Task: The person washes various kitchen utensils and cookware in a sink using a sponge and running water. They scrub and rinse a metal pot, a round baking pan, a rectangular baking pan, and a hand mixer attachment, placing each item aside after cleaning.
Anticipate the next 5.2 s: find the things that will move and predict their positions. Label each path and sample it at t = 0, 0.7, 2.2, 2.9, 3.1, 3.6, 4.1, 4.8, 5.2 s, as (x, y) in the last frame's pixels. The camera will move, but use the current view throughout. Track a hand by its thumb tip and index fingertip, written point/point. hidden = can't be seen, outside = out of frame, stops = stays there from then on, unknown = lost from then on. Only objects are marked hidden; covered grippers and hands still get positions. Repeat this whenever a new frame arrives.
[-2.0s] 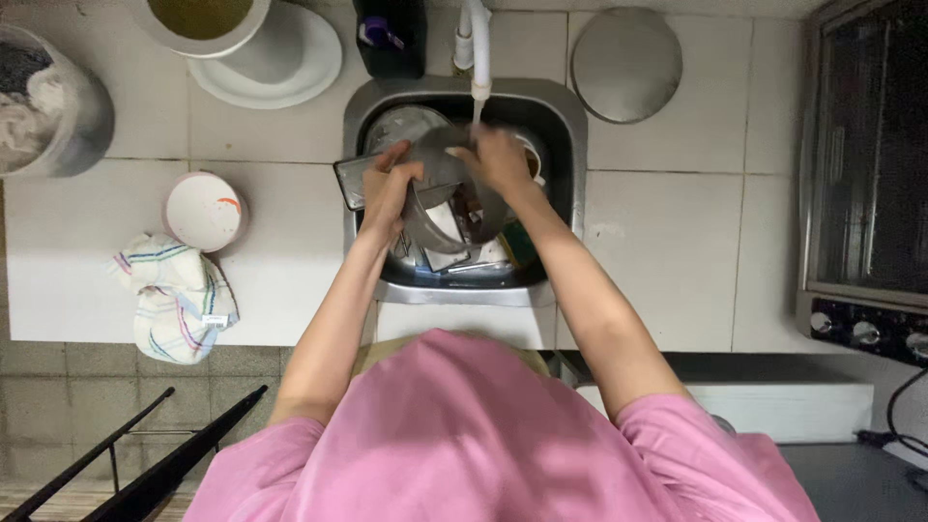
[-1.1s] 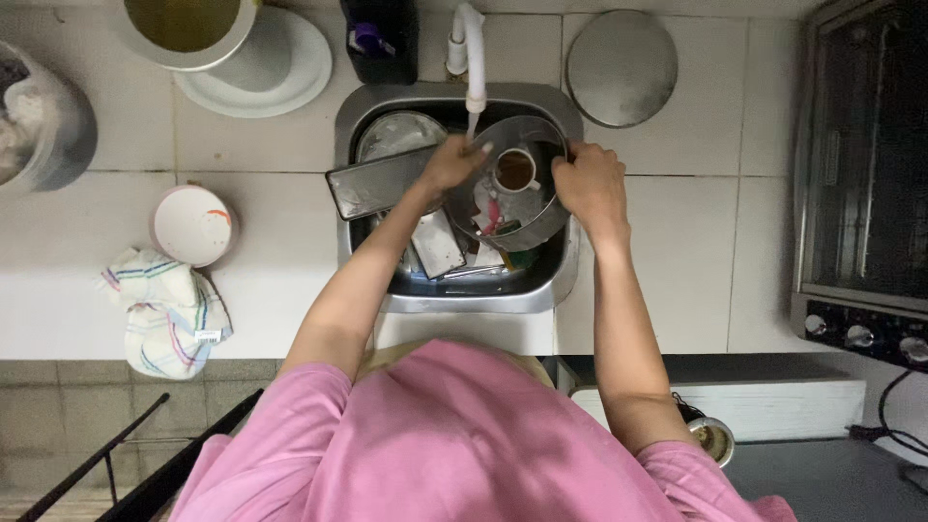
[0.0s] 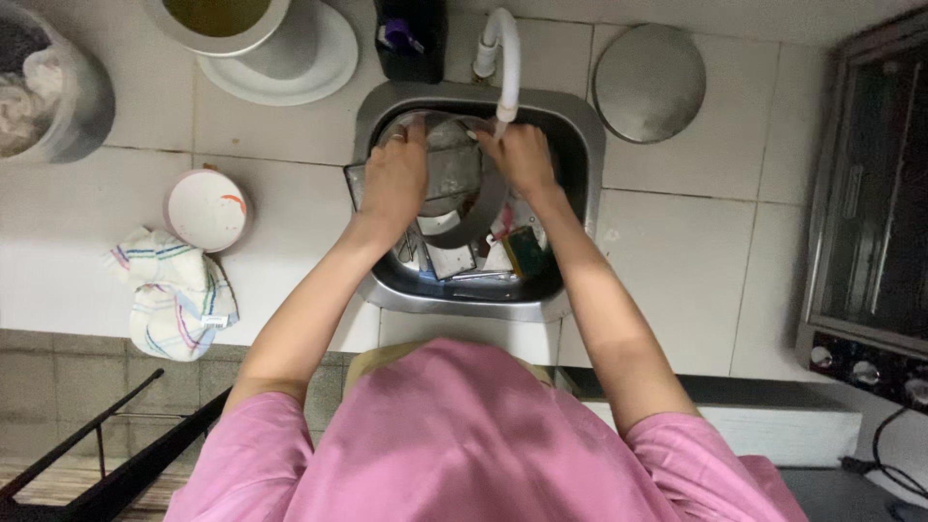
round metal cake pan ring: (447, 180) (429, 156) (465, 194) (504, 179) (479, 183) (495, 165) (456, 147) (661, 100) (669, 77)
left hand: (410, 173)/(412, 130) (390, 161)/(399, 105) (432, 190)/(461, 159) (453, 144)/(486, 157) (422, 162)/(452, 171) (468, 138)/(460, 137) (419, 112)/(422, 116) (389, 225)/(362, 195) (401, 228)/(393, 174)
right hand: (470, 135)/(492, 147) (475, 150)/(489, 162) (469, 174)/(484, 170) (541, 171)/(541, 143) (516, 158)/(510, 133) (518, 152)/(524, 158) (501, 167)/(503, 162) (697, 146)/(726, 135) (708, 112)/(731, 106)

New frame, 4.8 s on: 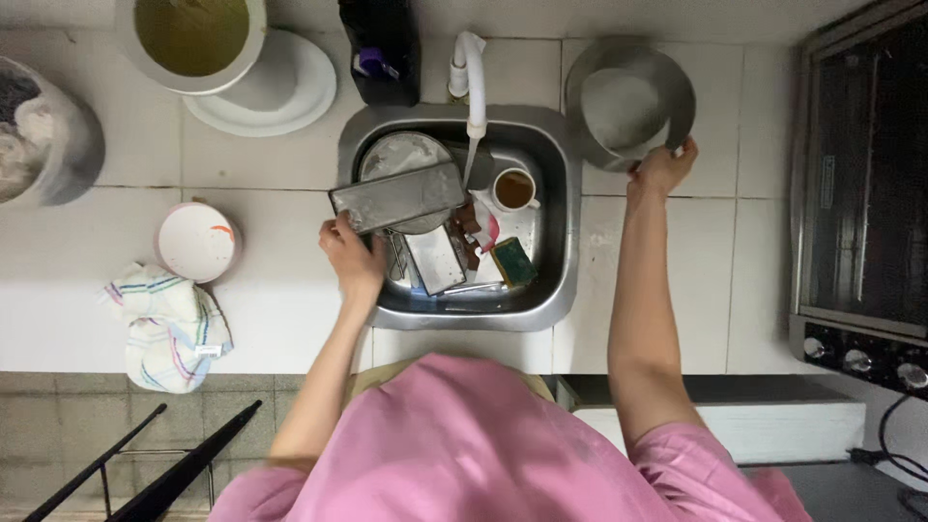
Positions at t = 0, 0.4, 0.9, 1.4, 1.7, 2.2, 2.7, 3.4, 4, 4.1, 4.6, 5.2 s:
round metal cake pan ring: (631, 101) (637, 79) stops
flat rectangular metal tray: (399, 197) (401, 199) (411, 203) (443, 239) (488, 221) (488, 244) (468, 269) (459, 220) (458, 180) (466, 178) (455, 200) (404, 187)
yellow and green sponge: (512, 262) (512, 262) (504, 257) (503, 211) (474, 224) (534, 203) (519, 186) (460, 235) (504, 258) stops
left hand: (374, 240)/(345, 213) (386, 243)/(373, 191) (405, 253)/(388, 188) (437, 230)/(456, 255) (470, 204)/(492, 230) (490, 254)/(490, 241) (462, 251)/(466, 238) (455, 208)/(458, 206) (456, 160)/(461, 163) (461, 159)/(464, 159) (432, 196)/(456, 183) (327, 175)/(345, 186)
right hand: (669, 143)/(697, 131) (677, 110)/(699, 103) (498, 284)/(517, 247) (496, 220)/(517, 196) (466, 233)/(483, 220) (547, 180)/(557, 186) (507, 211)/(519, 190) (451, 240)/(457, 237) (502, 272)/(515, 246) (535, 232)/(554, 209) (519, 158)/(529, 158) (480, 133)/(488, 175)

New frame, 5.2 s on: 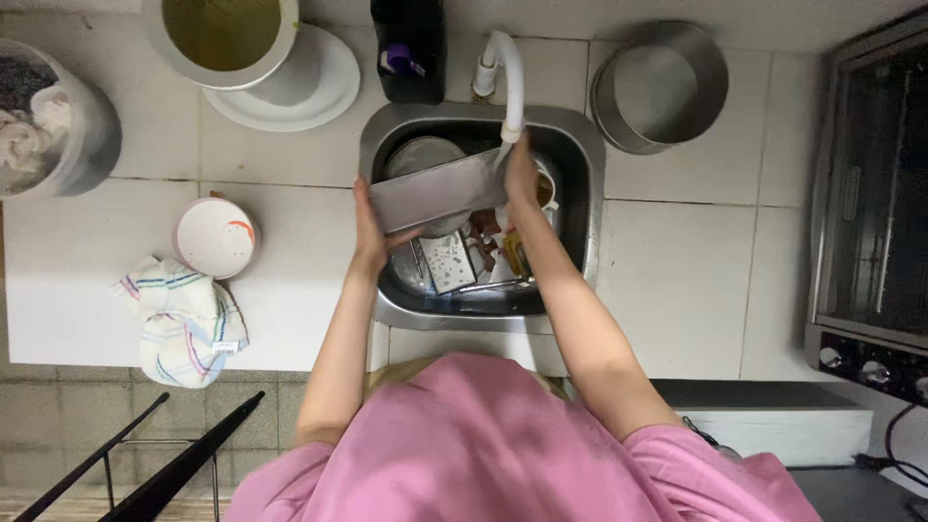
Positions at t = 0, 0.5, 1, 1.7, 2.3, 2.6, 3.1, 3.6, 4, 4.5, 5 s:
flat rectangular metal tray: (438, 190) (517, 182) (482, 179) (475, 199) (729, 233) (754, 180) (736, 119) (724, 121) stops
round metal pan base disc: (425, 157) (425, 157) (425, 157) (425, 157) (452, 196) (455, 200) (464, 206) (457, 213) (447, 229) (441, 222) (446, 230)
yellow and green sponge: (515, 252) (515, 252) (515, 252) (515, 252) (515, 252) (515, 252) (515, 252) (515, 252) (525, 241) (426, 227) (436, 230)
left hand: (355, 174)/(367, 183) (458, 162)/(456, 137) (424, 156)/(423, 123) (419, 152)/(408, 154) (416, 222)/(417, 229) (413, 225)/(412, 225) (425, 236)/(412, 219) (421, 245)/(402, 213) (419, 266)/(396, 211) (435, 264)/(412, 211) (436, 268)/(431, 215)
right hand: (510, 136)/(512, 177) (625, 163)/(578, 162) (551, 161)/(532, 152) (531, 201)/(524, 200) (796, 266)/(781, 261) (813, 211)/(803, 208) (755, 168)/(714, 175) (573, 231)/(589, 223) (520, 247)/(539, 221) (429, 245)/(436, 227) (435, 244)/(433, 227)

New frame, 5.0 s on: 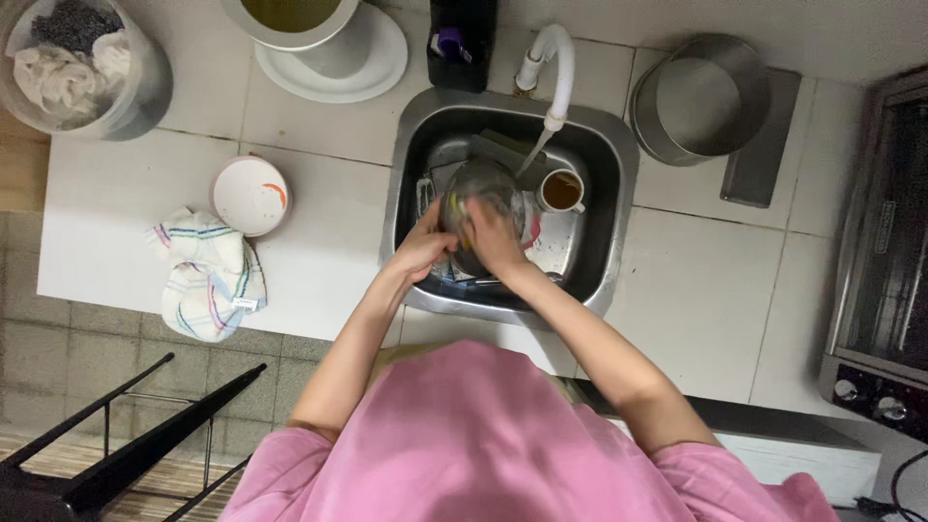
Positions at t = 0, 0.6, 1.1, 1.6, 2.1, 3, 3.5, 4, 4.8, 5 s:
round metal pan base disc: (483, 203) (530, 196) (545, 177) (554, 205) (543, 196) (506, 175) (571, 198) (733, 145) (711, 93) (713, 92)
yellow and green sponge: (464, 215) (559, 268) stops
flat rectangular metal tray: (479, 251) (479, 251) (479, 251) (479, 251) (479, 251) (479, 251) (479, 251) (479, 251) (467, 219) (467, 211)
left hand: (459, 252)/(460, 199) (485, 220)/(483, 188) (507, 201)/(514, 147) (502, 171)/(531, 190) (517, 142)/(532, 163) (470, 136)/(492, 154) (536, 175)/(528, 175) (463, 209)/(467, 209) (470, 224)/(438, 236) (492, 229)/(439, 230)
right hand: (461, 229)/(461, 212) (592, 203)/(592, 211) (576, 195)/(565, 200) (584, 229)/(589, 217) (576, 245)/(570, 223) (491, 222)/(506, 183) (602, 231)/(604, 227) (760, 183)/(754, 181) (728, 144)/(748, 155) (693, 149)/(737, 152)

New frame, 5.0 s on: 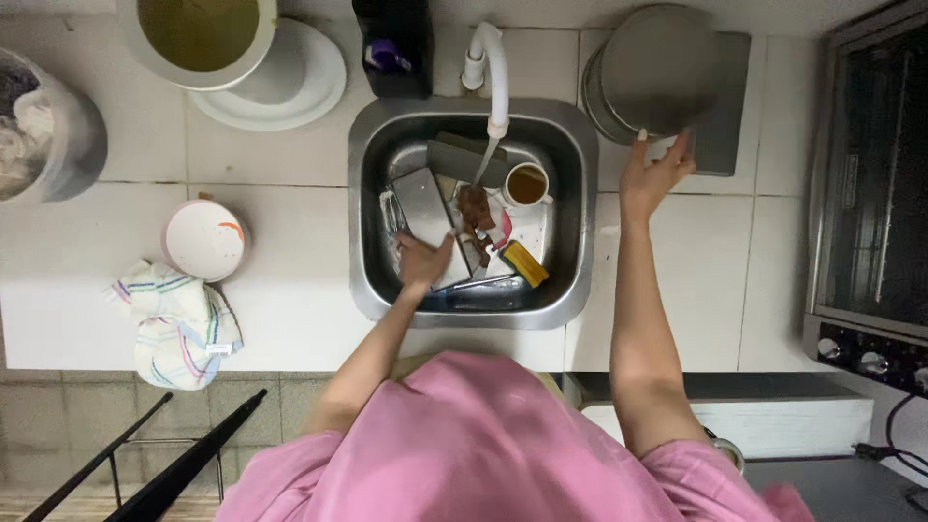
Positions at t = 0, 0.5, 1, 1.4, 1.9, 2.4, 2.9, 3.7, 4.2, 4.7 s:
yellow and green sponge: (523, 262) (513, 255) (439, 225) (453, 245) (596, 271) (468, 221) (445, 206) (433, 248) (491, 188) (455, 266)
flat rectangular metal tray: (429, 225) (424, 233) (335, 279) (335, 312) (526, 223) (482, 190) (408, 216) (445, 221) (432, 256) (452, 192)
left hand: (460, 237)/(408, 244) (462, 245)/(396, 226) (368, 237)/(399, 220) (407, 219)/(431, 217) (487, 176)/(498, 181) (483, 163)/(500, 186) (446, 200)/(467, 223) (446, 198)/(460, 212) (465, 222)/(479, 234) (464, 178)/(470, 195)
right hand: (647, 131)/(691, 129) (505, 272)/(518, 238) (429, 251)/(451, 205) (459, 251)/(475, 211) (609, 264)/(590, 268) (467, 237)/(484, 204) (445, 221)/(453, 207) (436, 261)/(431, 245) (489, 200)/(494, 199) (452, 269)/(451, 260)

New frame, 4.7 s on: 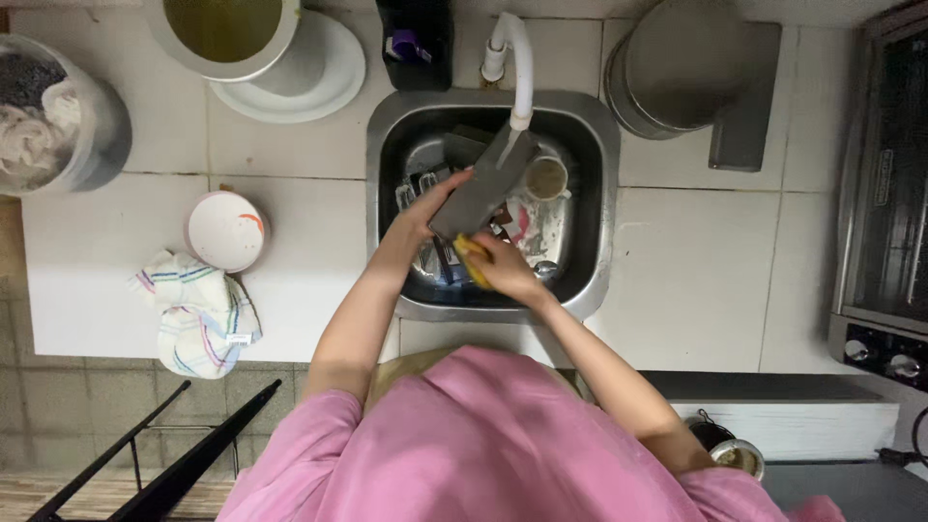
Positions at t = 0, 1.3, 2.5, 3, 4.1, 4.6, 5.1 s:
yellow and green sponge: (471, 258) hidden (538, 252) stops
flat rectangular metal tray: (484, 183) (502, 190) (551, 195) (769, 184) (744, 98) stops
rectangular metal loaf pan frame: (457, 201) (457, 201) (457, 201) (457, 201) (437, 222) (467, 209) (448, 209)
left hand: (482, 169)/(487, 186) (461, 126)/(476, 123) (494, 122)/(500, 108) (455, 199)/(468, 202) (443, 250)/(438, 253) (455, 230)/(452, 228) (426, 210)/(437, 224)
right hand: (469, 261)/(467, 252) (527, 261)/(533, 217) (619, 210)/(606, 206) (835, 236)/(808, 220) (635, 176)/(628, 190) (509, 128)/(504, 134) (488, 162)/(496, 171)

